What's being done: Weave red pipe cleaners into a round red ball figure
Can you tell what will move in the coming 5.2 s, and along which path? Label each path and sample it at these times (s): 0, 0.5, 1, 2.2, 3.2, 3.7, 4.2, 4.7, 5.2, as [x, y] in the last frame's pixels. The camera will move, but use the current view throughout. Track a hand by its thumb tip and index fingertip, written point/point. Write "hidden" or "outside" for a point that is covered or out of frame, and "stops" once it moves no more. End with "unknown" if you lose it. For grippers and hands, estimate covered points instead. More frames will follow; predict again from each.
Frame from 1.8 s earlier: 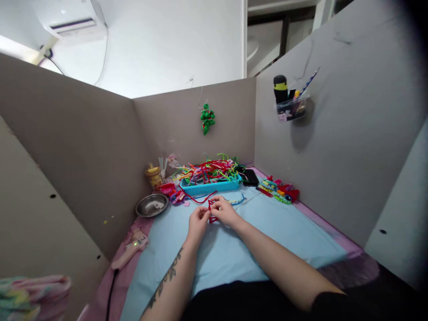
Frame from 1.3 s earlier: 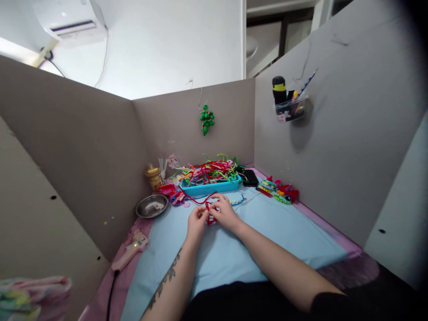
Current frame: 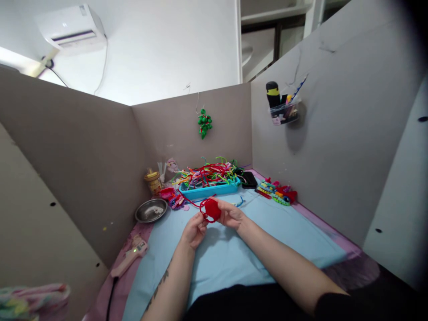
red woven pipe cleaner ball: [211, 210] [212, 210] [206, 218] [205, 226] [210, 224] [191, 215] [177, 217] [177, 215] [184, 211]
long red pipe cleaner: [194, 203] [194, 203] [194, 203] [194, 203] [194, 203] [194, 203] [186, 203] [184, 193] [208, 207]
left hand: [205, 215]/[205, 213] [206, 217]/[205, 217] [202, 217]/[201, 216] [210, 240]/[198, 208] [200, 219]/[197, 212] [188, 215]/[183, 209] [174, 218]/[169, 215] [174, 216]/[170, 213] [182, 215]/[175, 205]
right hand: [216, 205]/[211, 199] [218, 204]/[213, 197] [213, 208]/[212, 208] [214, 227]/[210, 214] [216, 209]/[213, 210] [211, 212]/[207, 210] [181, 198]/[178, 196] [186, 177]/[186, 175] [194, 204]/[189, 204]

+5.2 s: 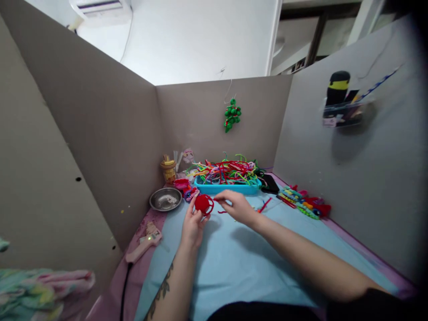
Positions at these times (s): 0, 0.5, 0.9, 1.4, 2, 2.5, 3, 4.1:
red woven pipe cleaner ball: [204, 205] [215, 211] [218, 210] [217, 213] [218, 213] [215, 213] [220, 213] [221, 214]
long red pipe cleaner: [259, 211] [274, 237] [274, 238] [270, 235] stops
left hand: [204, 209]/[195, 197] [216, 215]/[209, 200] [221, 217]/[212, 201] [217, 213]/[214, 206] [220, 217]/[217, 207] [220, 219]/[217, 209] [220, 215]/[216, 207] [213, 211]/[209, 208]
right hand: [220, 200]/[214, 200] [226, 215]/[221, 216] [227, 214]/[224, 216] [225, 215]/[222, 218] [226, 216]/[223, 218] [225, 217]/[222, 219] [228, 215]/[226, 220] [226, 222]/[222, 225]

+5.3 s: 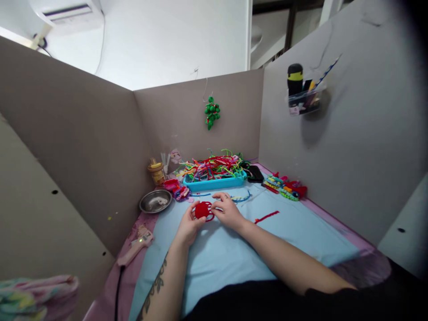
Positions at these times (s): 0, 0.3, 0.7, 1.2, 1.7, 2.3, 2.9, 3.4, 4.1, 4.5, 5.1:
long red pipe cleaner: [257, 220] [255, 218] [248, 214] [246, 212] [247, 213] [248, 213] [254, 215] [255, 216] [250, 215] stops

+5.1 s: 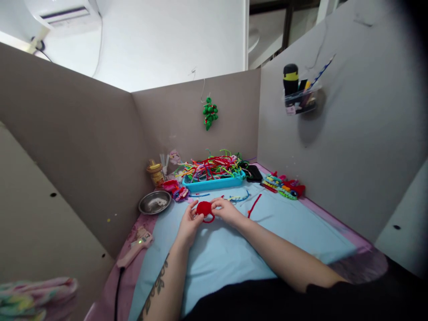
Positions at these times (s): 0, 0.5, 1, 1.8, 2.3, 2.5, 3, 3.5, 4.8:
long red pipe cleaner: [249, 214] [249, 214] [235, 202] [238, 204] [240, 204] [239, 204] [242, 209] [242, 208] [250, 221]
right hand: [212, 212]/[210, 213] [211, 210]/[210, 212] [207, 211]/[210, 210] [211, 212]/[211, 203] [213, 209]/[213, 204] [211, 209]/[211, 205] [210, 213]/[207, 214] [213, 204]/[212, 204] [213, 211]/[208, 208]

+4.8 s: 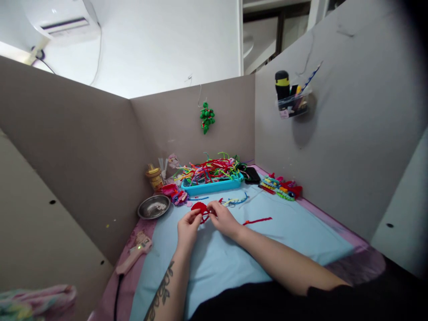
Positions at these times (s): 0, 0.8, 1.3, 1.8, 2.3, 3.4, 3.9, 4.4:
red woven pipe cleaner ball: [200, 211] [204, 213] [202, 214] [203, 212] [201, 212] [193, 208] [196, 204] [193, 203]
long red pipe cleaner: [249, 223] [246, 217] [244, 217] [246, 218] [246, 219] [214, 207] [219, 202] [218, 190]
left hand: [202, 215]/[201, 210] [204, 215]/[203, 210] [204, 215]/[200, 210] [206, 216]/[205, 210] [206, 215]/[204, 211] [198, 209]/[196, 204] [204, 208]/[202, 202] [198, 206]/[196, 200]
right hand: [212, 214]/[207, 211] [209, 210]/[210, 205] [208, 211]/[211, 206] [208, 211]/[211, 208] [206, 213]/[210, 209] [221, 204]/[218, 206] [228, 198]/[229, 199] [224, 193]/[226, 196]

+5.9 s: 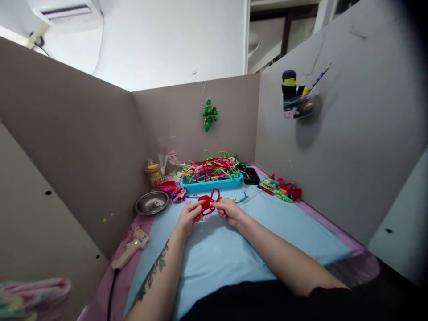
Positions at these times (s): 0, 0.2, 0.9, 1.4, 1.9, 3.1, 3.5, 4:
long red pipe cleaner: [216, 190] [217, 190] [215, 189] [217, 190] [208, 208] [225, 219] stops
left hand: [202, 206]/[205, 201] [201, 205]/[205, 201] [190, 198]/[206, 196] [190, 198]/[206, 196] [192, 199]/[208, 198] [195, 201]/[206, 198] [199, 204]/[206, 199] [204, 205]/[205, 198]
right hand: [212, 204]/[219, 209] [211, 205]/[214, 208] [205, 218]/[201, 214] [204, 218]/[200, 215] [202, 229]/[198, 232] [215, 201]/[211, 203] [213, 202]/[211, 200] [211, 204]/[209, 202]

